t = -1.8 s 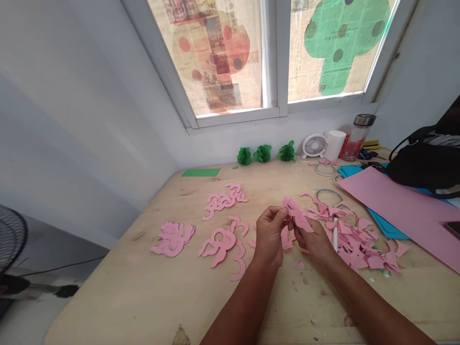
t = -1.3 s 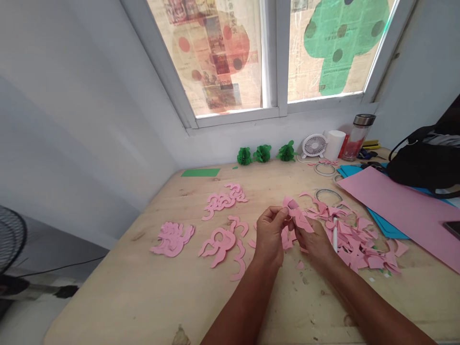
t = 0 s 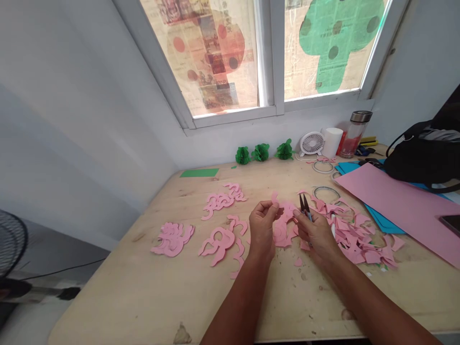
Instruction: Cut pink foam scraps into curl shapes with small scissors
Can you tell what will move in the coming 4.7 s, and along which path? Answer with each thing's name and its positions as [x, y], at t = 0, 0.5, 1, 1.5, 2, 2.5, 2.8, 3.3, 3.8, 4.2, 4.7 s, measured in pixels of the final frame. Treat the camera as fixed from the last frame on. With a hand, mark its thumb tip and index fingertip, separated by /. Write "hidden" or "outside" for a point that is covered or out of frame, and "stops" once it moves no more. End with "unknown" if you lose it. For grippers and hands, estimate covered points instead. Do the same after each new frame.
small dark scissors: [306, 209] [299, 214] [310, 207] [314, 207] [295, 217] [293, 221] stops
wavy pink foam piece: [285, 210] [285, 204] [295, 208] [296, 210] [278, 200] [283, 202] stops
left hand: [280, 205]/[279, 207] [286, 209]/[283, 212] [296, 215]/[291, 216] [295, 214]/[292, 218] [277, 204]/[276, 207] [283, 208]/[279, 213] stops
right hand: [293, 210]/[304, 221] [289, 213]/[294, 221] [296, 209]/[299, 213] [299, 208]/[302, 211] [295, 209]/[288, 222] [291, 212]/[286, 226] [291, 212]/[286, 227] stops

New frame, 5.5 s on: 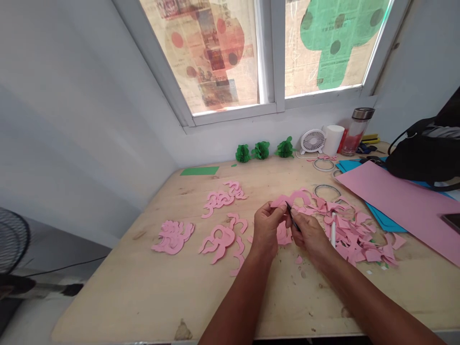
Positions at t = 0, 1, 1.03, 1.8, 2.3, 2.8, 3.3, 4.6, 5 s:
left hand: [288, 207]/[287, 210] [285, 206]/[283, 211] [284, 206]/[283, 211] [285, 207]/[280, 212] [286, 209]/[282, 212] [283, 210]/[279, 215] [282, 210]/[277, 215] stops

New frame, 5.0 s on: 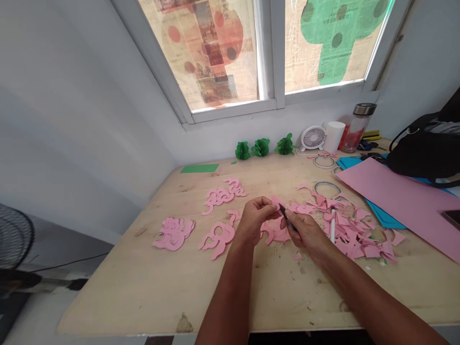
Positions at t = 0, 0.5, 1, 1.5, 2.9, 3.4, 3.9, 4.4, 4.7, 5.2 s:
small dark scissors: [287, 218] [287, 219] [287, 219] [287, 217] [309, 202] [291, 215] stops
wavy pink foam piece: [281, 205] [280, 205] [280, 205] [281, 204] [295, 203] [279, 191] [281, 194] stops
left hand: [280, 206]/[274, 210] [279, 207]/[274, 211] [279, 207]/[274, 211] [279, 206]/[274, 210] [291, 212]/[289, 214] [279, 201]/[277, 203] [283, 203]/[281, 207] stops
right hand: [286, 210]/[283, 228] [285, 211]/[282, 228] [285, 210]/[283, 228] [285, 210]/[283, 228] [296, 203]/[297, 208] [290, 207]/[284, 221] stops

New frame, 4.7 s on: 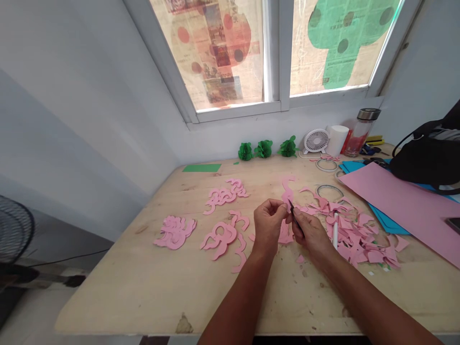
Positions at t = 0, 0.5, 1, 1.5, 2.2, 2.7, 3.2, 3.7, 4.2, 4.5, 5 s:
small dark scissors: [295, 218] [296, 217] [295, 215] [295, 214] [295, 213] [299, 210] [306, 211] [304, 215] [304, 216] [307, 214] [316, 211]
wavy pink foam piece: [287, 196] [288, 196] [288, 195] [288, 196] [287, 196] [286, 194] [278, 192] [178, 230] stops
pink foam curl: hidden hidden hidden hidden hidden hidden [265, 236] [265, 236] [270, 230] [243, 228] [234, 229]
left hand: [289, 206]/[287, 210] [290, 206]/[288, 211] [290, 206]/[288, 211] [290, 206]/[289, 211] [291, 207]/[290, 212] [289, 205]/[287, 208] [279, 204]/[277, 208] [210, 236]/[209, 235] [273, 245]/[275, 237] [241, 241]/[247, 238] [284, 228]/[277, 221]
right hand: [294, 209]/[288, 223] [294, 209]/[289, 224] [294, 209]/[291, 225] [295, 208]/[291, 225] [295, 208]/[293, 226] [300, 206]/[295, 222] [306, 203]/[297, 215] [304, 204]/[295, 216] [303, 204]/[295, 215] [307, 200]/[298, 212] [317, 196]/[307, 207]

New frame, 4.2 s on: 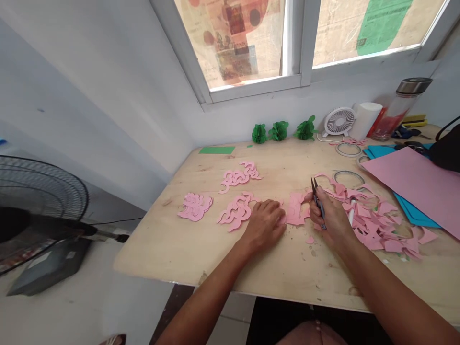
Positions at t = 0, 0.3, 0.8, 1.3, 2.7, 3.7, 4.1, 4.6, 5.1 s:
small dark scissors: [318, 200] [322, 198] [332, 196] [332, 196] [326, 191] [311, 203] stops
pink foam curl: [282, 211] [255, 208] [246, 208] stops
rectangular pink foam strip: [295, 209] [295, 209] [301, 206] [311, 207] [308, 179] [292, 170] [289, 174] [285, 175] [285, 175]
left hand: [283, 225]/[286, 218] [253, 219]/[258, 217] [296, 211]/[289, 204] [297, 208]/[298, 205] [306, 191]/[299, 196] [300, 184]/[300, 190] [304, 187]/[301, 199] stops
right hand: [318, 188]/[308, 199] [323, 185]/[311, 196] [335, 181]/[322, 192] [336, 181]/[323, 193] [312, 191]/[314, 195] [310, 191]/[306, 208] [312, 192]/[308, 213] stops

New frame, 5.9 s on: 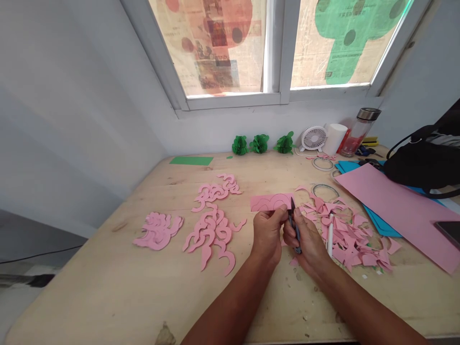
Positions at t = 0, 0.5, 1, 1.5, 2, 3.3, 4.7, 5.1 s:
right hand: [296, 209]/[293, 234] [299, 209]/[294, 236] [296, 210]/[296, 235] [293, 210]/[288, 227] [294, 210]/[287, 227] [293, 211]/[293, 232] [292, 211]/[286, 226] [292, 212]/[286, 227]

